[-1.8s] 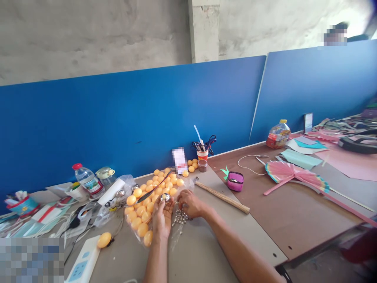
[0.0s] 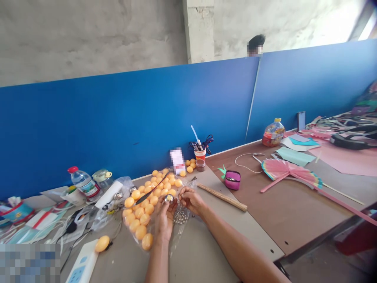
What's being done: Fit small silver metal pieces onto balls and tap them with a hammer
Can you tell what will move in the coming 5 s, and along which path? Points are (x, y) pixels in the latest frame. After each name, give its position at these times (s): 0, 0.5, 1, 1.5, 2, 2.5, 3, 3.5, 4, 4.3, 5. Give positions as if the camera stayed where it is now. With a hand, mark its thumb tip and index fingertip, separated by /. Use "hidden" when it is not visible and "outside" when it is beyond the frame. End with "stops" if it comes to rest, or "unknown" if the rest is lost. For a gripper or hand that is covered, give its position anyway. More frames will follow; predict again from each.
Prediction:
right hand: (181, 197)/(183, 194) (179, 193)/(181, 194) (175, 197)/(178, 198) (173, 201)/(176, 200) (174, 201)/(177, 201) (175, 199)/(179, 199) (189, 184)/(190, 185) (183, 190)/(184, 190) (174, 201)/(173, 194) (173, 203)/(171, 195) (174, 200)/(169, 194)

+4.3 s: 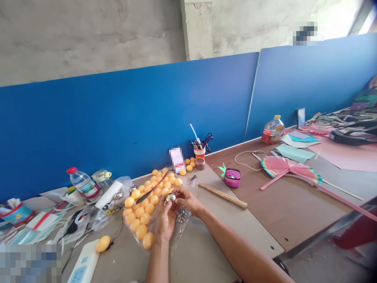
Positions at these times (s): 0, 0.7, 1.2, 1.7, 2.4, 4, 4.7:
right hand: (173, 202)/(171, 194) (174, 199)/(169, 193) (173, 200)/(169, 194) (174, 197)/(173, 195) (194, 212)/(194, 212) (185, 207)/(189, 208) (176, 194)/(176, 192)

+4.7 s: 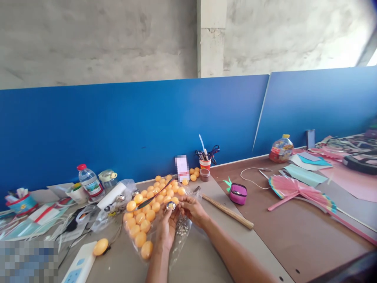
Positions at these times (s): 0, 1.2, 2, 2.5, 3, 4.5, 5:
right hand: (180, 203)/(180, 201) (176, 206)/(179, 208) (177, 206)/(180, 208) (178, 207)/(181, 208) (178, 207)/(181, 209) (183, 219)/(179, 221) (199, 233)/(197, 234)

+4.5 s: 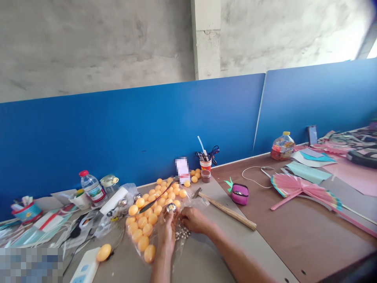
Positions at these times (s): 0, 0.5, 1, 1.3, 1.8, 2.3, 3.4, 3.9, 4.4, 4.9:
right hand: (185, 222)/(182, 224) (201, 236)/(200, 237) unknown

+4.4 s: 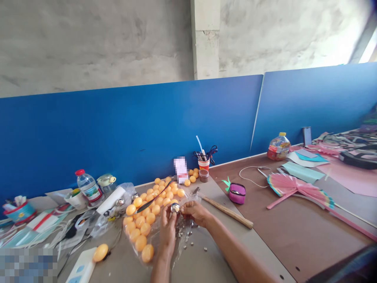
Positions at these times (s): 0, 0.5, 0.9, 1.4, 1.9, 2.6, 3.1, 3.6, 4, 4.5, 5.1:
ball covered with silver metal pieces: (175, 208) (175, 208) (176, 209) (171, 208) (167, 207) (169, 207) (170, 207) (172, 208) stops
left hand: (175, 210)/(172, 204) (175, 211)/(172, 205) (176, 211)/(173, 206) (171, 209)/(168, 204) (166, 208)/(163, 205) (168, 209)/(165, 205) (170, 209)/(166, 205) (173, 209)/(169, 204) stops
right hand: (179, 211)/(183, 213) (179, 212)/(184, 214) (179, 212)/(184, 213) (183, 206)/(186, 205) (192, 222)/(189, 224) (197, 225)/(196, 225) (187, 210)/(185, 206) (179, 209)/(182, 208) (177, 210)/(180, 210) stops

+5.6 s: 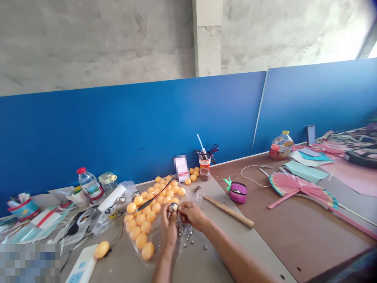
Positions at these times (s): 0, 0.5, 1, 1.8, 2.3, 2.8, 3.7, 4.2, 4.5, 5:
right hand: (175, 207)/(180, 211) (175, 208)/(181, 212) (175, 206)/(181, 210) (197, 225)/(192, 225) (185, 211)/(187, 208) (183, 201)/(184, 203) (180, 207)/(182, 207) stops

